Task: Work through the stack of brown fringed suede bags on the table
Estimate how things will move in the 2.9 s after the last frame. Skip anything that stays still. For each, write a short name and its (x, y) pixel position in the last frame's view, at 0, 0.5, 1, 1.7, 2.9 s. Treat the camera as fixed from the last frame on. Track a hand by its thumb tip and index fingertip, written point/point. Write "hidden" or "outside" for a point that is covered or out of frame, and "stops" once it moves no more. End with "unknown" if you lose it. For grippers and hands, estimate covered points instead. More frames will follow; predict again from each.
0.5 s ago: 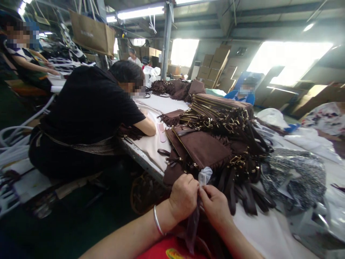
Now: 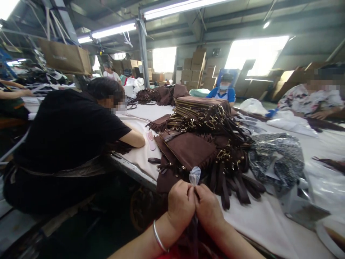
brown fringed suede bag: (191, 150) (191, 150) (191, 151) (192, 150) (201, 150)
long clear plastic sleeve: (194, 201) (193, 203) (198, 202) (207, 201) (238, 184)
left hand: (190, 188)/(194, 194) (190, 199)/(191, 195) (199, 206)/(199, 208) (187, 169)/(185, 172) (215, 178)/(208, 185)
right hand: (195, 192)/(193, 197) (195, 199)/(191, 190) (196, 185)/(195, 191) (201, 184)/(204, 192) (213, 196)/(211, 201)

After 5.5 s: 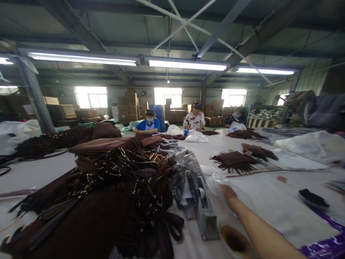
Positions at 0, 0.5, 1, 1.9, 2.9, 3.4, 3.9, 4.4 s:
brown fringed suede bag: hidden hidden (72, 242) (79, 245) (72, 250) (67, 254) (76, 247) (81, 243)
small clear plastic sleeve: hidden (223, 185) (216, 213) outside outside outside outside outside

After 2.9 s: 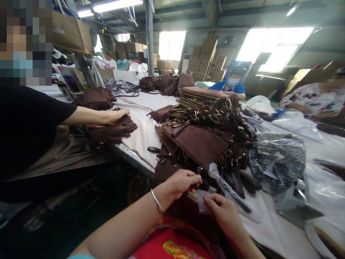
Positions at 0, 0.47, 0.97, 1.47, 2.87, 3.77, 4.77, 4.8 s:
small clear plastic sleeve: (203, 201) (206, 206) (205, 203) (198, 191) (197, 172) (192, 169) hidden hidden
left hand: (204, 179)/(202, 185) (209, 179)/(205, 188) (205, 178)/(202, 187) (195, 184)/(196, 189) (197, 168)/(195, 175) (193, 173)/(192, 174) (191, 174)/(190, 176) (191, 174)/(190, 176)
right hand: (204, 197)/(204, 205) (206, 203)/(206, 210) (204, 194)/(201, 197) unknown

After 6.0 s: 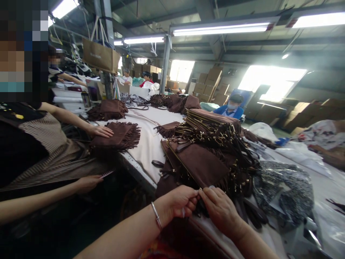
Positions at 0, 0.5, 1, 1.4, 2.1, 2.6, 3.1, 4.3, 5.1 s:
brown fringed suede bag: (204, 165) (196, 164) (190, 160) (190, 160) (199, 164) (203, 166) (202, 165) (203, 167) (199, 165)
small clear plastic sleeve: (195, 198) (198, 191) (198, 190) (199, 191) (194, 194) (191, 193) (192, 194) (191, 195) (188, 213)
left hand: (201, 195)/(196, 198) (202, 191)/(198, 199) (202, 191)/(198, 197) (204, 191)/(199, 198) (194, 194)/(193, 202) (191, 195)/(194, 201) (191, 194)/(192, 201) (193, 192)/(194, 204) (194, 195)/(194, 209)

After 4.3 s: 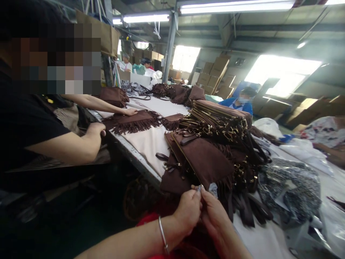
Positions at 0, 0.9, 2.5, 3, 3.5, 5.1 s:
brown fringed suede bag: (208, 161) (206, 160) (243, 114) (225, 111) stops
small clear plastic sleeve: (199, 191) (197, 210) hidden hidden hidden hidden
brown fringed suede bag: hidden hidden (255, 165) (213, 154) (201, 153) (202, 151)
left hand: (202, 189)/(202, 201) (204, 192)/(203, 206) (294, 145)/(296, 144) (211, 147)/(213, 146) (195, 181)/(195, 180) (207, 185)/(206, 193)

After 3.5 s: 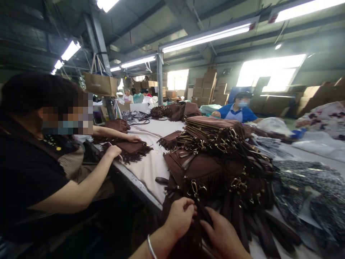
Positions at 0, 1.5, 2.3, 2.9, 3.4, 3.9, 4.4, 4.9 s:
long clear plastic sleeve: hidden (307, 203) (228, 243) (214, 228) (216, 234) (219, 240) outside outside
left hand: (194, 205)/(195, 204) (206, 208)/(210, 217) (225, 235)/(223, 227) (219, 219)/(216, 224) unknown
right hand: (206, 222)/(203, 210) (313, 214)/(311, 216) (225, 229)/(229, 239) unknown

